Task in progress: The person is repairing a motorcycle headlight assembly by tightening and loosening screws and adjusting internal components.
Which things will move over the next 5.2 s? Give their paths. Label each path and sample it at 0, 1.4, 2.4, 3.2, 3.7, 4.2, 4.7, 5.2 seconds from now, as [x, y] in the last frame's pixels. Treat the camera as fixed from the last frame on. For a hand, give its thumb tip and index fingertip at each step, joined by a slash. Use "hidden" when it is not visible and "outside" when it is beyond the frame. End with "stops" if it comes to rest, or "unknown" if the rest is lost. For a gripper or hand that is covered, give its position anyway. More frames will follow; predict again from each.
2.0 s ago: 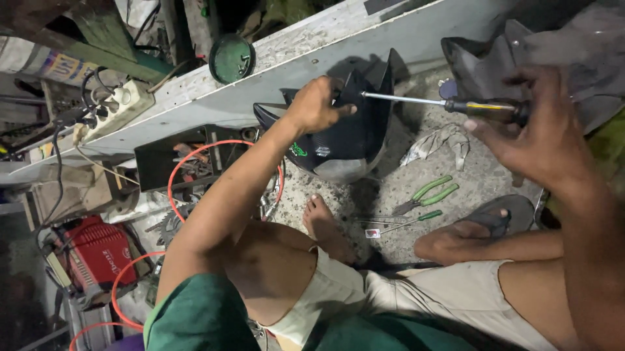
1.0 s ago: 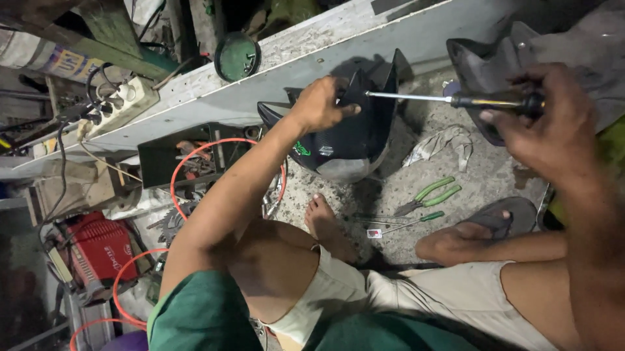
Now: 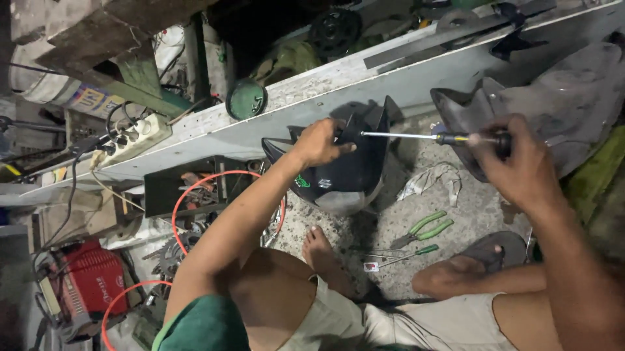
screwdriver with black and yellow handle: [441, 138] [433, 138] [428, 137] [426, 139] [426, 141] [424, 147] [422, 151] [421, 141]
small silver screw: [361, 134] [359, 129] [354, 131] stops
right hand: [474, 147]/[496, 124] [469, 135]/[478, 135] [466, 158]/[476, 127] [454, 153]/[461, 130] [448, 155]/[456, 135] [437, 158]/[446, 138] [431, 161]/[440, 154] [448, 153]/[437, 135]

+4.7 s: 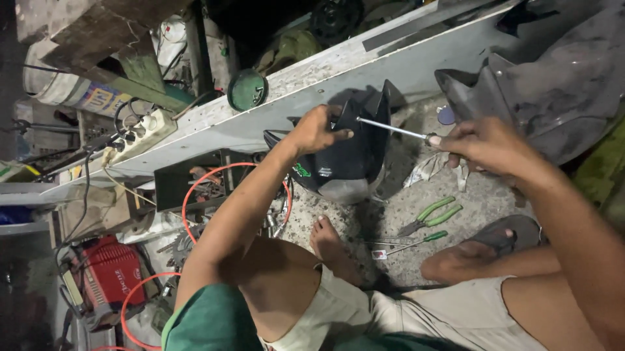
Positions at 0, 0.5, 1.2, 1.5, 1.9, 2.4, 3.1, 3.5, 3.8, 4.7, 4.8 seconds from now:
screwdriver with black and yellow handle: [430, 138] [429, 128] [427, 137] [425, 138] [430, 137] [430, 140] [500, 113] [487, 115] [484, 119] [437, 147] [431, 150]
left hand: [345, 137]/[343, 127] [343, 139]/[339, 129] [341, 140]/[337, 134] [342, 140]/[340, 134] [344, 141]/[346, 132] [345, 141]/[346, 135] [256, 90]/[256, 79] [256, 103]/[257, 100] [257, 99]/[259, 99] [284, 88]/[295, 79] [289, 88]/[303, 82]
right hand: [439, 148]/[448, 142] [457, 140]/[445, 121] [440, 148]/[443, 131] [434, 153]/[434, 142] [447, 151]/[444, 134] [444, 145]/[429, 132] [519, 139]/[504, 105] [505, 139]/[494, 108] [500, 143]/[488, 113] [454, 173]/[440, 139] [449, 179]/[434, 141]

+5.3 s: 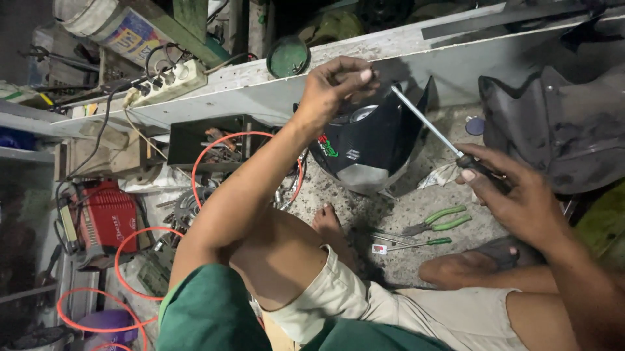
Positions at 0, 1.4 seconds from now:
small dark screw: [374, 74] [384, 101]
left hand: [367, 79]/[366, 69] [379, 108]/[381, 92]

